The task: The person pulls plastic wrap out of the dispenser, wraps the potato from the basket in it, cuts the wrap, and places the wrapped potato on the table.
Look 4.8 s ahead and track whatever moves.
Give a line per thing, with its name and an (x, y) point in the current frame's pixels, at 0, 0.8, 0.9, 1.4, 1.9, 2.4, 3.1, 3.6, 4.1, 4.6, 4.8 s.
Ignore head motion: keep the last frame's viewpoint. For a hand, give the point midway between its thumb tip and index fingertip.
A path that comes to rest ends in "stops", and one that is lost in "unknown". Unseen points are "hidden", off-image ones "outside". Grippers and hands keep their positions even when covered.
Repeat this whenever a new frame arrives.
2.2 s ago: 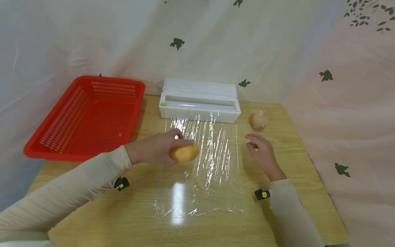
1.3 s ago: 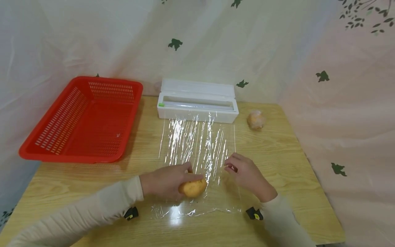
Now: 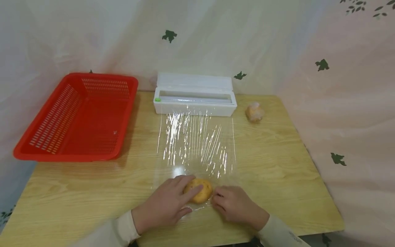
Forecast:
yellow potato: (199, 190) (201, 188) (201, 188) (200, 186) (199, 177) (200, 174) (201, 172) (198, 170) (198, 161) (199, 157) (200, 157)
sheet of clear plastic wrap: (195, 161) (195, 160) (195, 160) (194, 156) (194, 149) (197, 149) (196, 146) (196, 140) (195, 135) stops
left hand: (199, 198) (201, 196) (200, 196) (199, 188) (200, 175) (200, 183) (196, 168) (196, 164) (199, 161) (194, 161) (195, 161)
right hand: (215, 202) (218, 198) (216, 196) (200, 187) (201, 181) (203, 176) (214, 168) (198, 169) (198, 163) (199, 158) (200, 154)

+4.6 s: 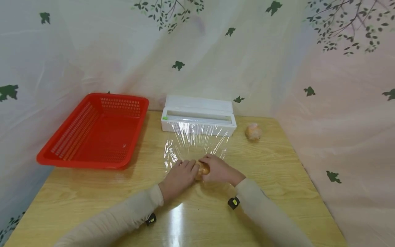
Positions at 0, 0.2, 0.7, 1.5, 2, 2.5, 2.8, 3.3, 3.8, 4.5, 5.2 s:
yellow potato: (201, 169) (202, 169) (199, 168) (203, 156) (202, 155) (199, 150) (200, 147) (196, 146) stops
sheet of clear plastic wrap: (197, 147) (199, 147) (201, 145) (199, 139) (201, 137) (204, 139) (204, 139) (193, 139) (190, 139) stops
left hand: (196, 172) (198, 172) (198, 167) (200, 162) (201, 155) (200, 148) (200, 147) (176, 126) (171, 127) stops
right hand: (201, 169) (202, 165) (200, 168) (200, 155) (202, 147) (199, 149) (199, 146) (196, 140) (169, 127) (172, 124) (232, 129)

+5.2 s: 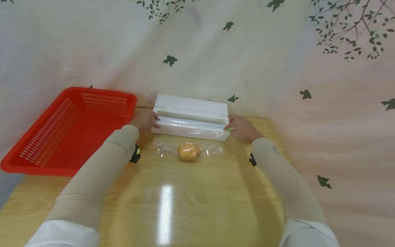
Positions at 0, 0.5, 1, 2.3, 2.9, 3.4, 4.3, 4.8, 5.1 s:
yellow potato: (188, 152) (189, 148) (189, 145) (195, 155) (197, 141) (199, 150) (192, 164) (188, 166) (188, 164)
sheet of clear plastic wrap: (188, 149) (189, 147) (190, 146) (201, 156) (206, 144) (207, 157) (197, 170) (192, 168) (194, 167)

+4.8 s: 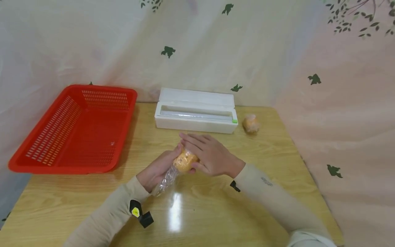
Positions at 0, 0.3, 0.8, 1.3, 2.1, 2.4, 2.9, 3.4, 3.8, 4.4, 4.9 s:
yellow potato: (186, 161) (187, 159) (191, 167) (195, 166) (197, 162) (197, 164) (194, 167) (193, 168) (195, 169) (197, 167) (196, 151)
sheet of clear plastic wrap: (181, 165) (183, 164) (188, 173) (193, 173) (198, 172) (199, 168) (195, 168) (194, 169) (195, 170) (198, 168) (197, 151)
left hand: (190, 149) (189, 148) (193, 152) (199, 146) (201, 145) (203, 148) (201, 148) (199, 150) (200, 149) (204, 155) (201, 141)
right hand: (186, 153) (185, 156) (189, 164) (194, 159) (183, 166) (186, 159) (187, 148) (185, 149) (187, 147) (189, 150) (203, 144)

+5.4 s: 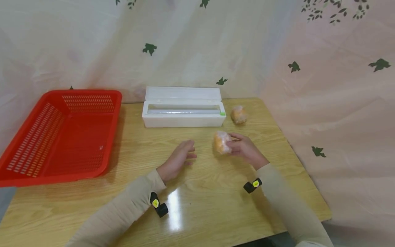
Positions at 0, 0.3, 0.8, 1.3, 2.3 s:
yellow potato: (222, 143) (252, 136) (260, 129) stops
sheet of clear plastic wrap: (223, 143) (253, 136) (260, 128) stops
left hand: (193, 141) (195, 149) (194, 153) (193, 153) unknown
right hand: (228, 138) (256, 132) (264, 125) (263, 118) unknown

